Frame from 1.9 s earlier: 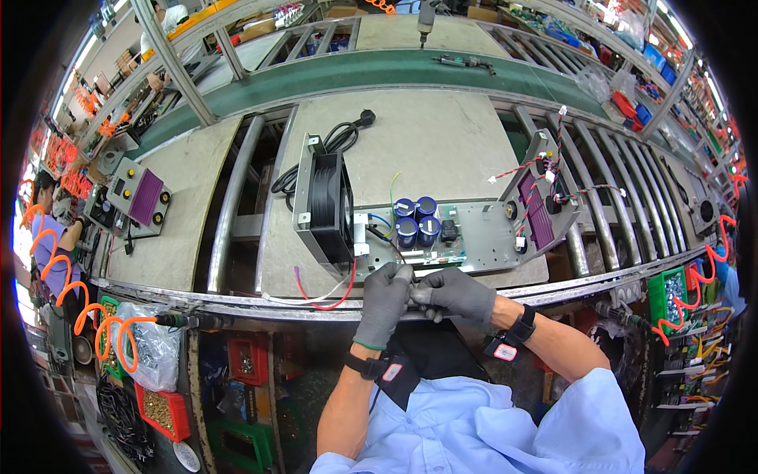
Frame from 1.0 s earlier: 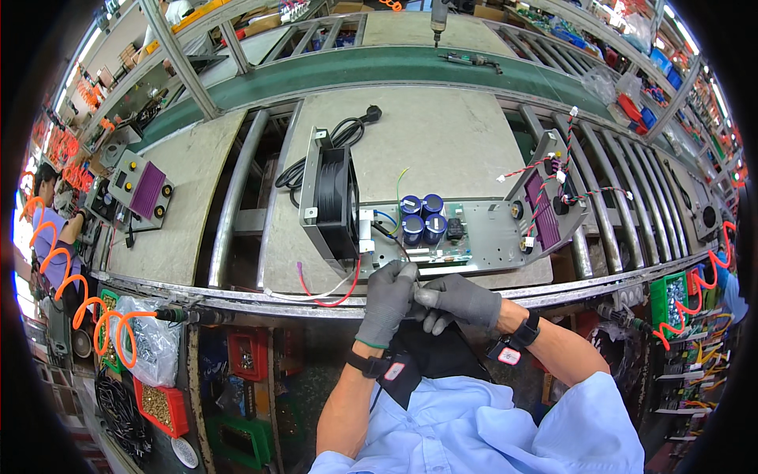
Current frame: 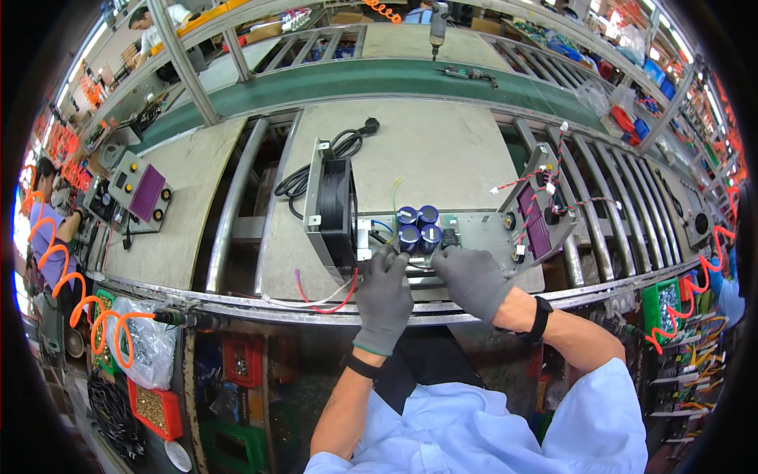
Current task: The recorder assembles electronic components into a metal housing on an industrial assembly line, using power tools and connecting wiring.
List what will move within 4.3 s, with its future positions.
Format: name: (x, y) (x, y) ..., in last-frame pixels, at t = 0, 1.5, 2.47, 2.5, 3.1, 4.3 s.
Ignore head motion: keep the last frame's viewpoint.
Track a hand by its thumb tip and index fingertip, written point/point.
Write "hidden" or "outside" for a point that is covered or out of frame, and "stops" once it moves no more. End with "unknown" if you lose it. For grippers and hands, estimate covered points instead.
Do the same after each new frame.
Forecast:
dark wire with terminal: (415, 264) (406, 263) hidden hidden (395, 256) (395, 256)
white wire: (313, 303) (313, 303) (313, 303) (313, 303) (337, 298) (416, 218)
left hand: (400, 273)/(404, 257) (395, 275)/(394, 245) (392, 277)/(384, 243) (393, 275)/(384, 238) (329, 308)/(327, 297) (402, 282)/(397, 274)
right hand: (443, 273)/(444, 269) (438, 271)/(432, 258) (382, 201)/(383, 200) (382, 201)/(382, 200) (373, 294)/(372, 288) (444, 260)/(442, 263)

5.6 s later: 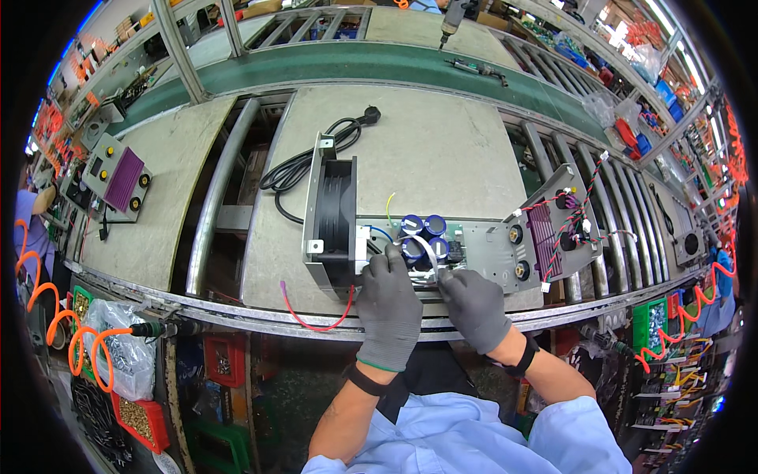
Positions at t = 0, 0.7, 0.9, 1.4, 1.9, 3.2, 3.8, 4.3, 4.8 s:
metal housing with fan and circuit board: (450, 246) (436, 250) (429, 249) (440, 250) stops
red wire: (320, 328) (334, 313) (330, 319) (379, 306) (378, 283) (426, 254) (419, 249) stops
left hand: (398, 279)/(388, 245) (342, 319)/(335, 299) (325, 336)/(319, 328) (387, 301)/(390, 308) (402, 296)/(395, 296) (405, 279)/(407, 245) (366, 249)/(353, 229) (434, 318)/(423, 295) (402, 312)/(394, 297)
right hand: (445, 290)/(439, 273) (448, 299)/(437, 275) (442, 300)/(429, 270) (438, 322)/(432, 299) (440, 306)/(439, 299) (463, 262)/(466, 258) (523, 352)/(528, 339) (579, 384)/(585, 383) (574, 391)/(585, 386)

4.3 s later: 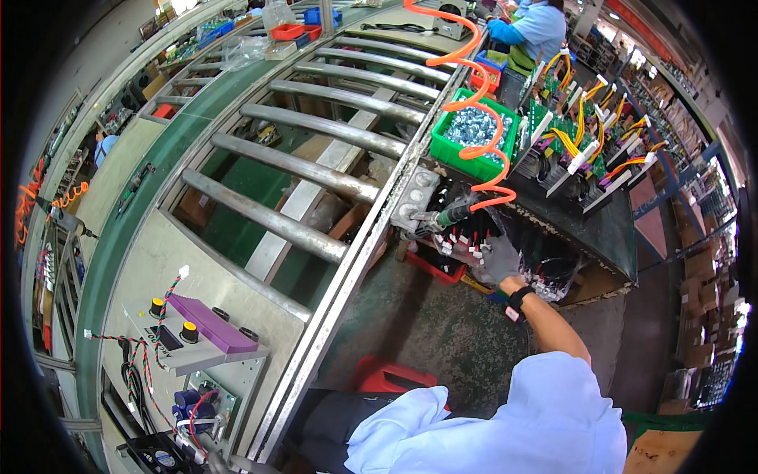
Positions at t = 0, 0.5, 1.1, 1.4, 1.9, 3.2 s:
black cable with white connectors: hidden (495, 222) (492, 214) (530, 199) hidden (180, 272)
left hand: (234, 455)/(213, 454) (251, 440)/(239, 436) (258, 438)/(245, 433) (261, 438)/(249, 436) unknown
right hand: (483, 251)/(489, 241) (490, 254)/(494, 238) (493, 223)/(498, 215) (522, 210)/(520, 200) unknown

